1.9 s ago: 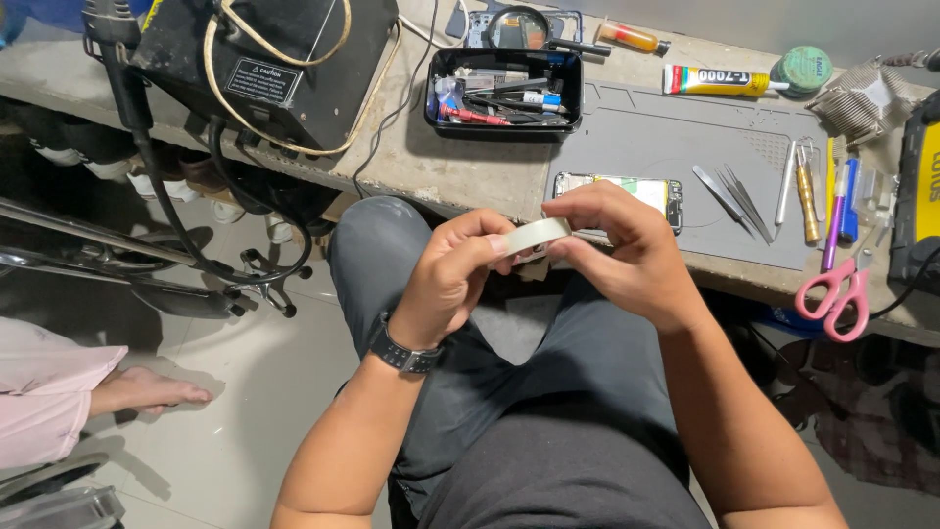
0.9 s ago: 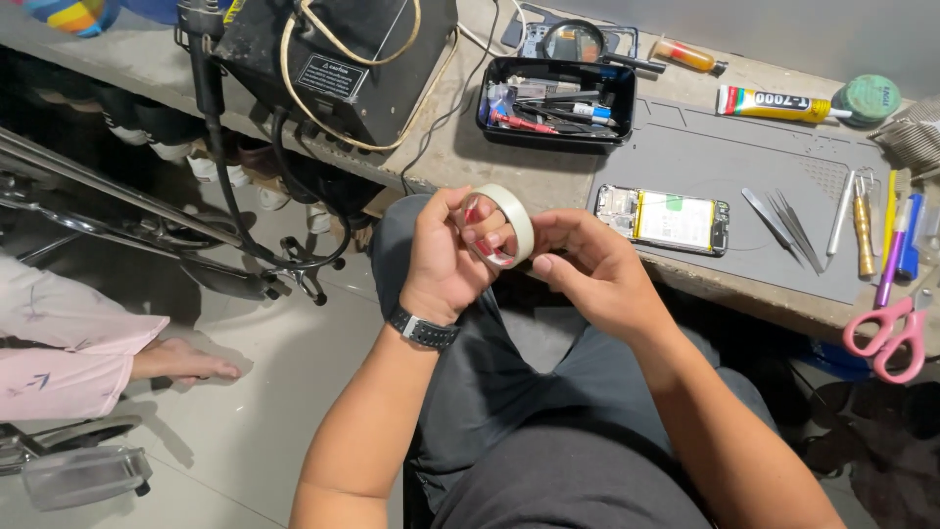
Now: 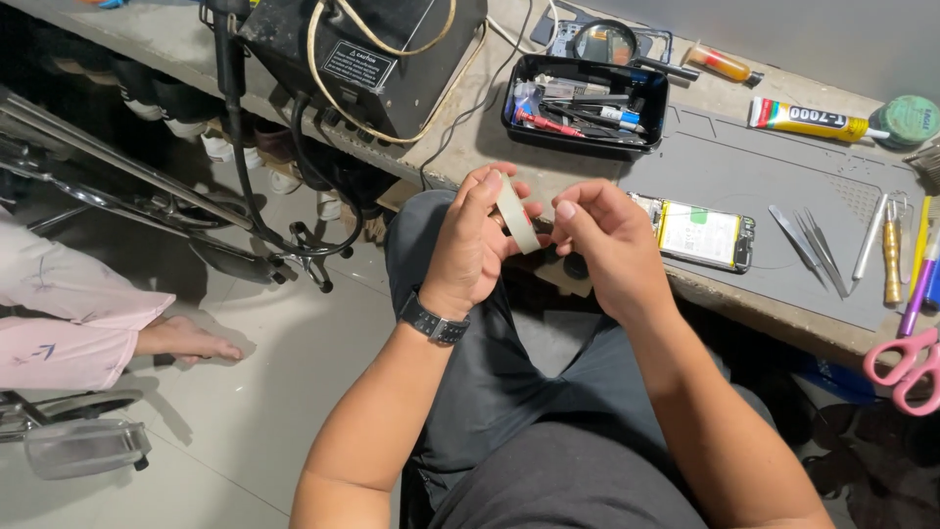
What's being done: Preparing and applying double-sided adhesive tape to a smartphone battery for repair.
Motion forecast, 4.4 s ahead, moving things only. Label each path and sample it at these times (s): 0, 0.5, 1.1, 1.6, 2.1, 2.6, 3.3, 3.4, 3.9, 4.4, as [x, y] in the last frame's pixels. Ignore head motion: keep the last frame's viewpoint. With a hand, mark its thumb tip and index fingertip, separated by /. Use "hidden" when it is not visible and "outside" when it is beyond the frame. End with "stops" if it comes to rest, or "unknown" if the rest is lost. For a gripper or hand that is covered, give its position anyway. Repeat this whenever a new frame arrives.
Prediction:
roll of white double-sided tape: [514, 215] [528, 218] [531, 222] [533, 222] [525, 225] [530, 224] [521, 224] [522, 225] [531, 221] [533, 227]
left hand: [494, 175]/[512, 170] [501, 179]/[512, 166] [539, 201]/[519, 183] [548, 207]/[525, 182] [496, 174]/[530, 192] [534, 205]/[522, 168] [491, 172]/[532, 207] [491, 172]/[533, 209] [535, 198]/[531, 185] [520, 186]/[537, 205]
right hand: [562, 206]/[561, 201] [531, 254]/[518, 234] [547, 246]/[530, 233] [548, 244]/[534, 236] [549, 257]/[531, 232] [549, 250]/[531, 229] [553, 254]/[541, 228] [550, 256]/[540, 229] [549, 243]/[546, 227] [554, 251]/[548, 215]

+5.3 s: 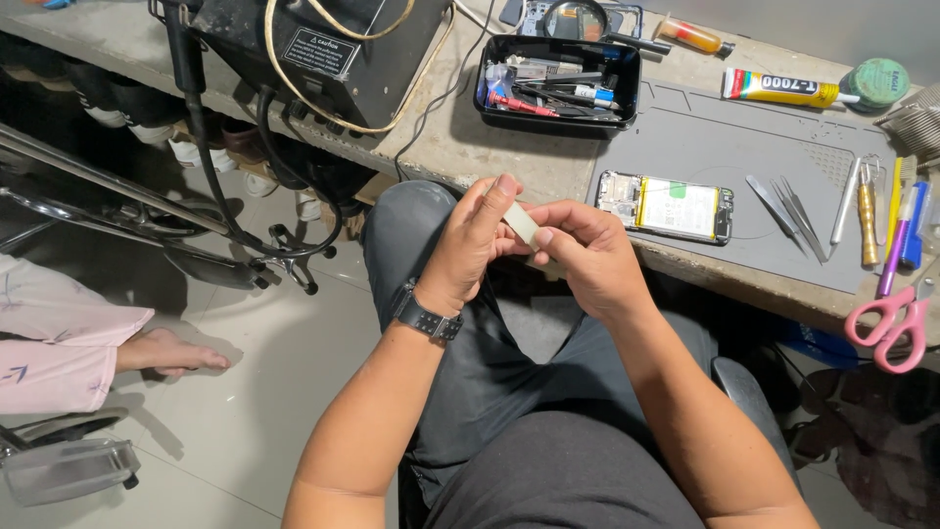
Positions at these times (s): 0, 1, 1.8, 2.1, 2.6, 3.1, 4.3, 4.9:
roll of white double-sided tape: [515, 217] [513, 220] [498, 229] [510, 234] [519, 236] [524, 247] [565, 274] [562, 247]
left hand: [511, 176]/[523, 187] [508, 175]/[523, 192] [491, 169]/[489, 223] [509, 175]/[506, 223] [523, 181]/[514, 223] [534, 189]/[526, 231] [541, 192]/[551, 198] [533, 234]/[557, 202]
right hand: [529, 232]/[521, 214] [531, 239]/[525, 221] [535, 233]/[523, 211] [537, 240]/[529, 235] [542, 234]/[551, 239] [558, 234]/[559, 243] [585, 233]/[603, 234] [582, 217]/[602, 217]

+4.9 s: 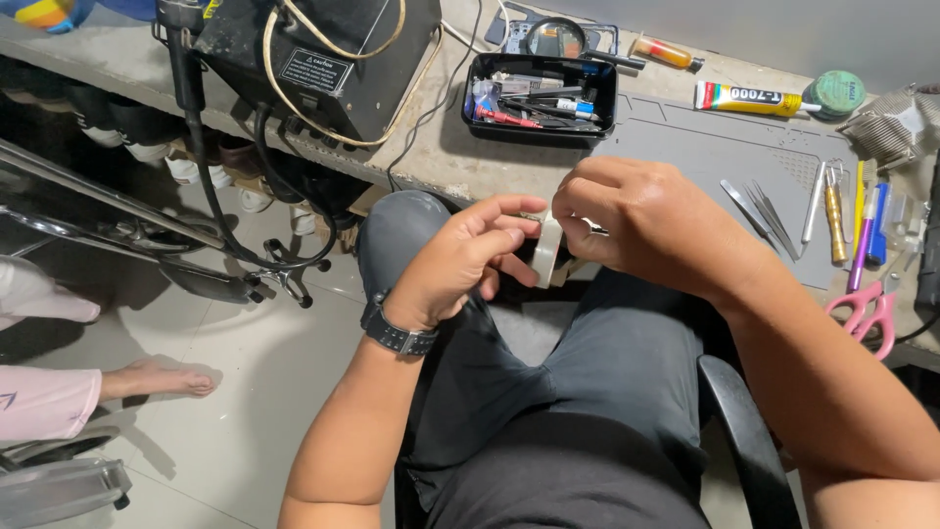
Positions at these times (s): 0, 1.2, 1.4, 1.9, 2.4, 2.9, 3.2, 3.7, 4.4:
roll of white double-sided tape: [546, 247] [509, 176] [506, 170] [510, 171] [538, 172] [595, 203] [597, 188] [590, 180] [601, 184]
left hand: [519, 236]/[541, 206] [521, 211]/[527, 200] [514, 210]/[521, 200] [526, 222]/[541, 198] [551, 222]/[565, 197] [598, 246]/[610, 214] [593, 245]/[614, 218] [589, 243]/[608, 207] [598, 233]/[612, 184]
right hand: [563, 217]/[582, 217] [542, 241]/[553, 245] [546, 239]/[556, 239] [589, 235]/[586, 234] [683, 262]/[679, 256] [623, 257]/[628, 227] [613, 235]/[607, 230] [606, 227]/[604, 223] [617, 232]/[619, 209]

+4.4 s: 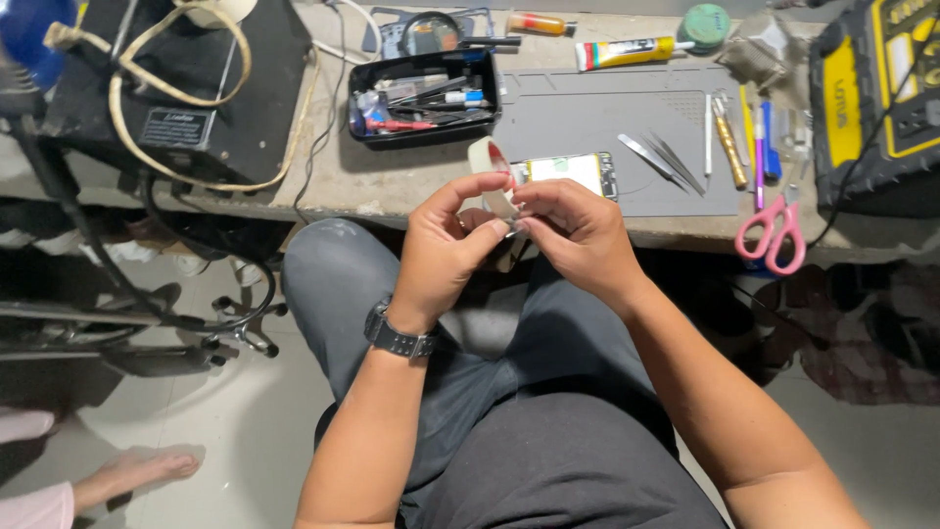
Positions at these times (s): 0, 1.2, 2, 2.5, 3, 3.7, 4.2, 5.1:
roll of white double-sided tape: [492, 173] [540, 179] [399, 178] [315, 217] [302, 233] stops
pink-handled scissors: [778, 222] [787, 254] [517, 300] [456, 310] [434, 323] stops
left hand: [502, 222]/[502, 172] [538, 227]/[538, 181] [425, 217]/[408, 165] [342, 254]/[322, 206] [334, 268]/[312, 222] stops
right hand: [521, 216]/[516, 194] [776, 272]/[775, 288] [528, 342]/[509, 286] [471, 351]/[448, 297] [453, 367]/[429, 312] stops

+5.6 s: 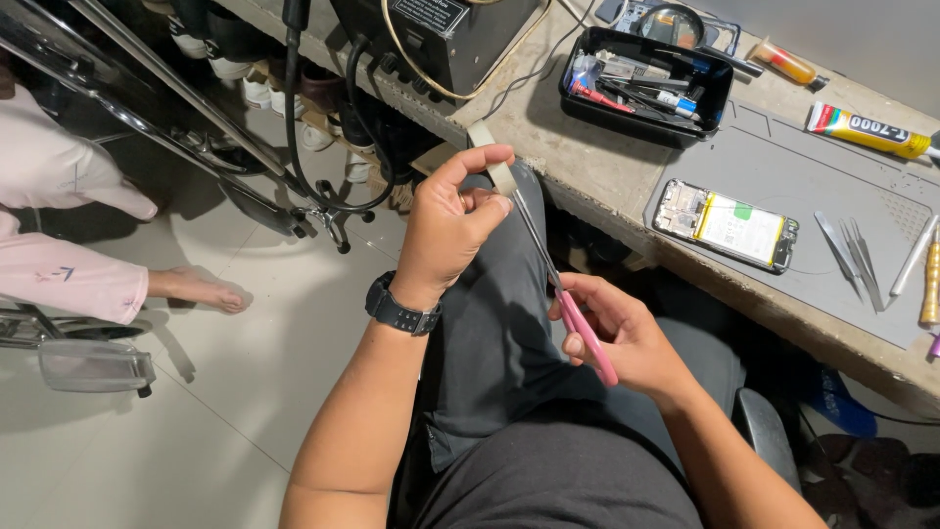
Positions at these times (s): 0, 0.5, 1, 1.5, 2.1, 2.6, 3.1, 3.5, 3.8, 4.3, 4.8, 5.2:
roll of white double-sided tape: [491, 157] [494, 164] [489, 158] [499, 163] [522, 187] [520, 187] [519, 181] [518, 184] [512, 179] [495, 170] stops
pink-handled scissors: [564, 295] [564, 178] [536, 146] [560, 161] [590, 293] [572, 188] [559, 187] [558, 188] [557, 178] [534, 161] [586, 166] [570, 162]
left hand: [503, 204]/[505, 150] [505, 211]/[508, 162] [496, 217]/[500, 159] [502, 223]/[505, 157] [522, 248]/[532, 173] [519, 238]/[528, 173] [515, 229]/[535, 169] [511, 224]/[530, 176] [514, 226]/[520, 167] [500, 221]/[499, 164] [498, 224]/[504, 174] [501, 228]/[511, 176]
right hand: [559, 346]/[554, 283] [527, 212]/[555, 148] [500, 199]/[528, 135] [519, 210]/[551, 143] [571, 340]/[570, 287] [531, 227]/[563, 172] [520, 224]/[549, 170] [523, 227]/[552, 172] [521, 221]/[549, 164] [512, 205]/[532, 156] [531, 211]/[567, 160] [512, 215]/[546, 162]

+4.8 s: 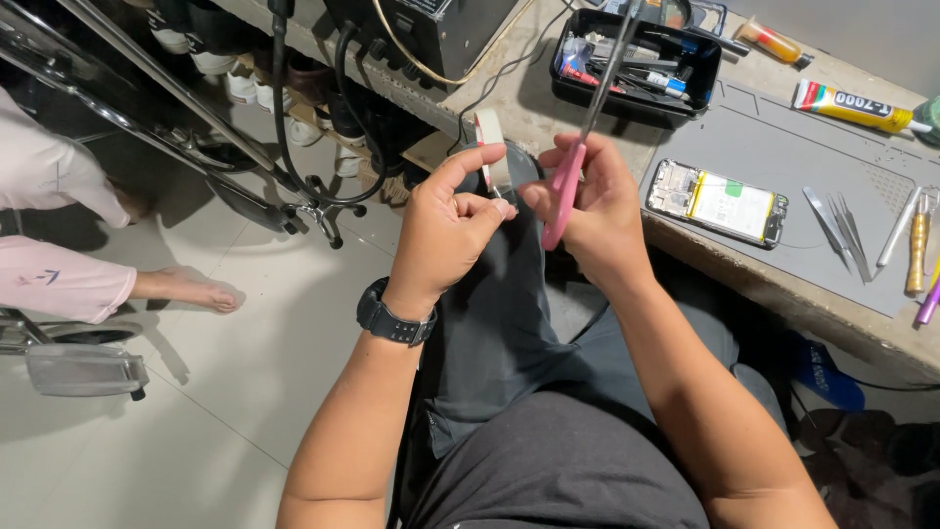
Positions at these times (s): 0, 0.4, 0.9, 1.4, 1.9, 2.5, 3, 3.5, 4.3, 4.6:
pink-handled scissors: [580, 145] [564, 141] [559, 144] [561, 145] [573, 157] [557, 287] stops
right hand: [527, 191]/[561, 140] [508, 195]/[541, 142] [505, 198]/[537, 147] [511, 198]/[544, 149] [525, 203]/[551, 156] [552, 324]/[533, 294] [546, 322]/[528, 296] [537, 327]/[523, 293] [534, 331]/[528, 295] [531, 332]/[529, 294]

